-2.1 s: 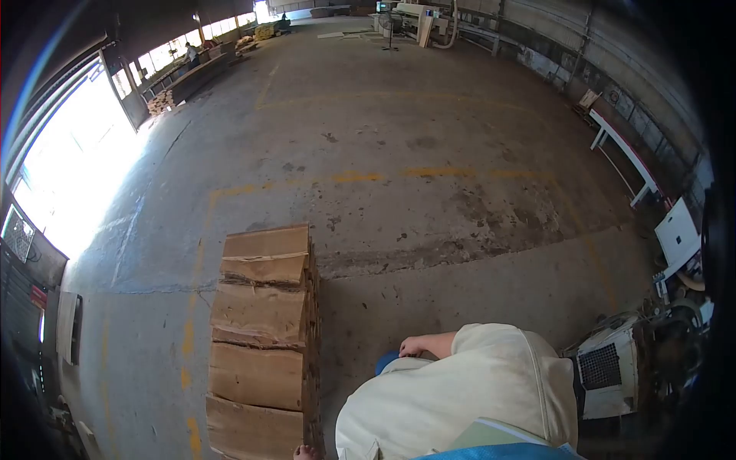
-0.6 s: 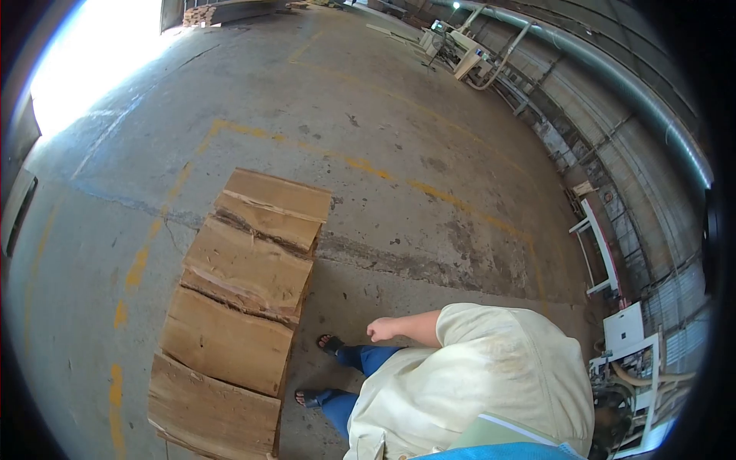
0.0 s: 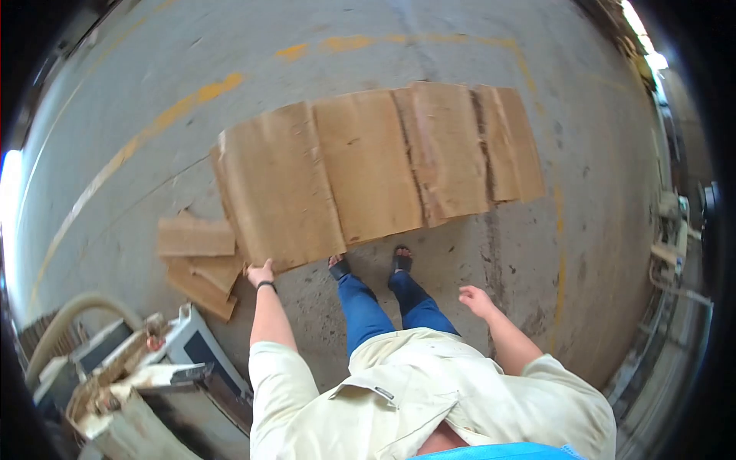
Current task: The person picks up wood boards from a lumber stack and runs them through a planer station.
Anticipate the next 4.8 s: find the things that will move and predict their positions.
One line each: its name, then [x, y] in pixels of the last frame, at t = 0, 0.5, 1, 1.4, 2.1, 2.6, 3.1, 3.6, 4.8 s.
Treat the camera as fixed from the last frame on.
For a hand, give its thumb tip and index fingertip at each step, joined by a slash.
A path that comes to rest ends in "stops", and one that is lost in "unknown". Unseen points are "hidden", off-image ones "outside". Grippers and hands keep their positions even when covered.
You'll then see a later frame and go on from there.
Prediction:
wide tapered wood board: [279, 186] [285, 193] [345, 214] [353, 257] [413, 312] [382, 405] outside outside outside
left hand: [271, 260]/[253, 265] [285, 270]/[277, 270] [370, 288]/[372, 285] [331, 338]/[347, 328] [389, 375]/[394, 365] outside/[400, 456] outside outside outside
right hand: [460, 299]/[461, 290] [448, 302]/[449, 292] [427, 257]/[402, 250] [397, 282]/[391, 263] [459, 348]/[451, 332] [457, 439]/[444, 419] outside outside [374, 367]/[371, 355]

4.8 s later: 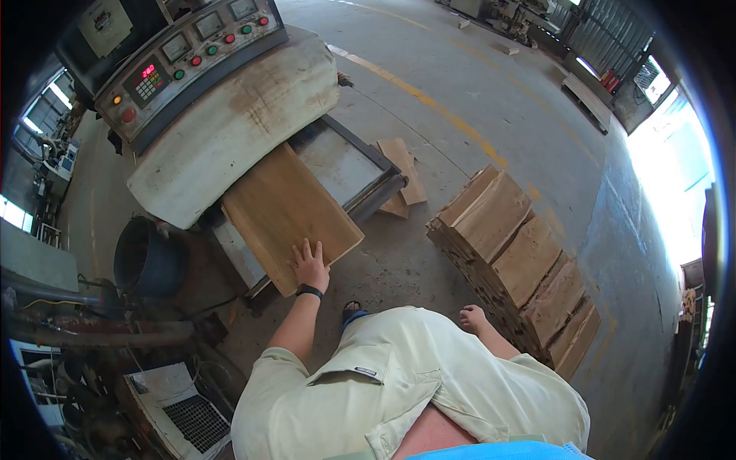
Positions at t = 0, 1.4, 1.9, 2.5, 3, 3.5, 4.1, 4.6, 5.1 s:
narrow wood board: [578, 342] [578, 342] [578, 342] [578, 342] [578, 342] [578, 342] [580, 342] [590, 335] [589, 326]
left hand: [326, 268]/[318, 243] [371, 236]/[369, 219] [425, 333]/[430, 325] [480, 322]/[482, 318] [523, 289]/[521, 284] [512, 315]/[511, 308] [518, 333]/[512, 327] [535, 329]/[527, 324] [582, 331]/[578, 332]
right hand: [461, 314]/[463, 308] [416, 388]/[417, 387] [422, 439]/[415, 441] [452, 417]/[450, 418] [507, 398]/[504, 400] [553, 380]/[552, 381] [570, 368]/[566, 369] [579, 348]/[578, 348] [584, 339]/[581, 334]

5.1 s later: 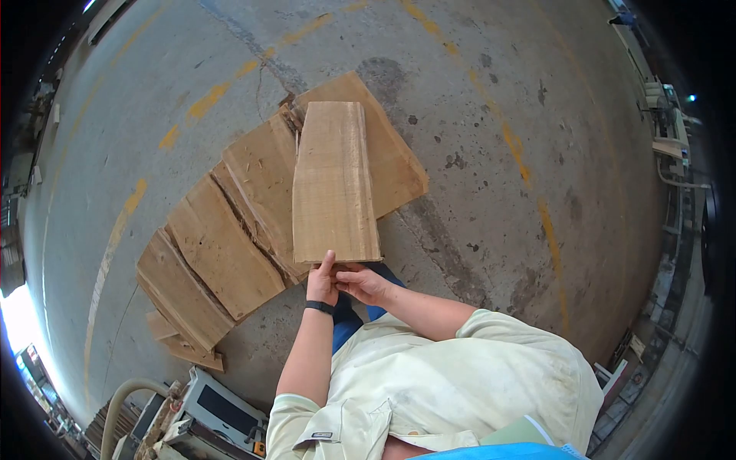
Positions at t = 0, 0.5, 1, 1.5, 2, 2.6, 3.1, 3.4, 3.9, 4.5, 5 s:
narrow wood board: [333, 184] [302, 234] [285, 257] [281, 256] [264, 307] [276, 448] outside outside outside outside outside
wide wood board with wavy edges: [383, 149] [383, 149] [371, 118] [360, 119] [313, 194] [311, 241] [284, 410] outside outside outside outside
left hand: [329, 253]/[331, 249] [279, 318]/[276, 305] [260, 340]/[260, 330] [262, 335]/[257, 324] [276, 347]/[273, 329] [305, 458]/[293, 440] outside outside outside outside outside
right hand: [340, 274]/[331, 262] [401, 217]/[403, 216] [404, 183]/[405, 186] [422, 159]/[420, 161] [426, 178]/[416, 175] [369, 175]/[371, 157] [309, 356]/[307, 324] [243, 440]/[234, 426] outside outside outside

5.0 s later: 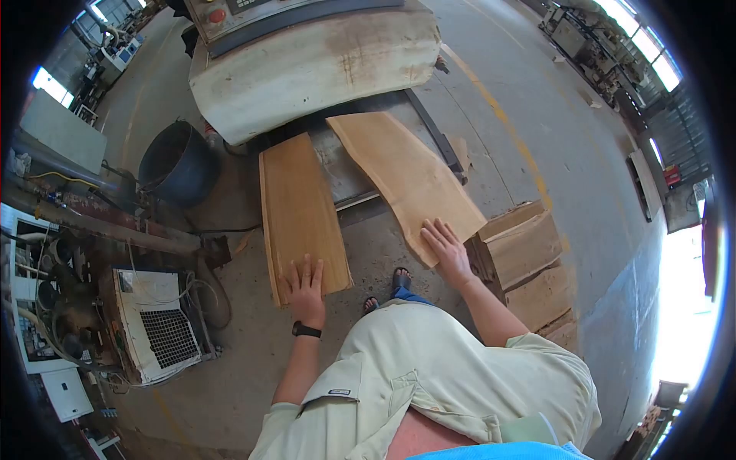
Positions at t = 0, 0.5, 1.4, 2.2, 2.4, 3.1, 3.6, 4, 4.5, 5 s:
narrow wood board: [301, 216] [315, 176] [328, 140] [306, 115] [302, 114] [291, 103] [291, 103] [291, 103] hidden hidden
wide wood board with wavy edges: [405, 182] [391, 155] [392, 132] [368, 108] [365, 106] [356, 96] [356, 96] [356, 96] [356, 96] hidden
left hand: [317, 287]/[320, 260] [329, 249]/[336, 227] [325, 225]/[325, 197] [308, 184]/[307, 159] [305, 177]/[304, 153] [309, 178]/[300, 162] [335, 187]/[333, 174] [362, 189]/[363, 175] [373, 241]/[374, 228] [374, 284]/[376, 268]
right hand: [436, 254]/[426, 229] [398, 230]/[383, 209] [417, 194]/[410, 169] [395, 157]/[388, 134] [391, 152]/[384, 129] [384, 140]/[387, 125] [432, 194]/[434, 191] [439, 284]/[441, 284] [441, 299]/[444, 298] [431, 344]/[433, 345]

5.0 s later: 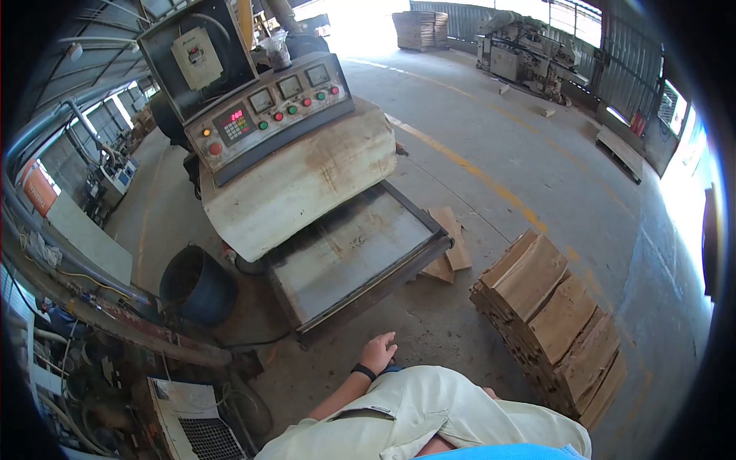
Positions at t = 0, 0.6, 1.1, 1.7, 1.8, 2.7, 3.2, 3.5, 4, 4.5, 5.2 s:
wood board with rough bark edge: [588, 358] [588, 358] [588, 358] [588, 358] [588, 358] [588, 358] [588, 358] [588, 358] [588, 358] [596, 357] [613, 324]
left hand: [395, 347]/[393, 335] [362, 333]/[362, 321] [348, 331]/[348, 319] [372, 331]/[377, 321] [375, 333]/[380, 322] [466, 358]/[471, 348] [498, 342]/[500, 334] [527, 320]/[529, 315] [525, 331]/[524, 325] [540, 337]/[537, 331] [559, 323]/[556, 319]
right hand: [471, 393]/[474, 394] [444, 373]/[449, 374] [437, 374]/[442, 374] [442, 400]/[445, 399] [443, 405]/[446, 404] [500, 430]/[500, 430] [516, 416]/[516, 417] [546, 399]/[544, 401] [578, 389]/[572, 394] [592, 388]/[588, 389] [610, 346]/[621, 337]

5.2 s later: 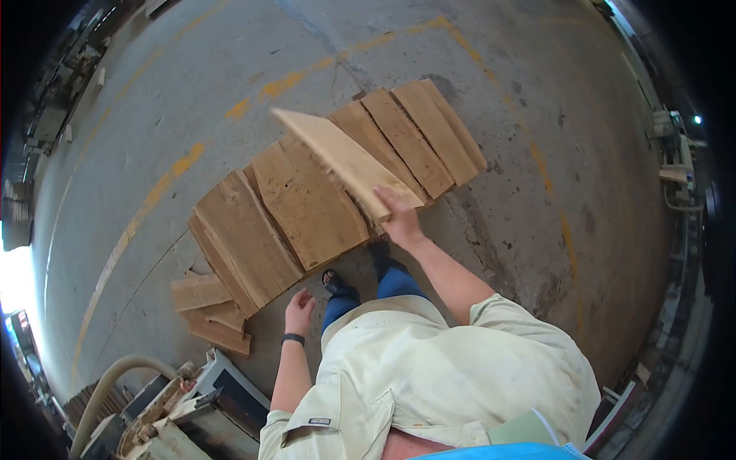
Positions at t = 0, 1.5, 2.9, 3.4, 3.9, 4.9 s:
wood board with rough bark edge: [347, 161] [266, 389] [270, 459] [260, 459] [256, 456] outside
left hand: [314, 300]/[307, 290] [320, 446]/[312, 438] outside outside outside outside
right hand: [385, 217]/[379, 189] [307, 401]/[302, 390] [323, 368]/[318, 358] [307, 388]/[303, 377] [312, 377]/[309, 368] [316, 393]/[312, 382]

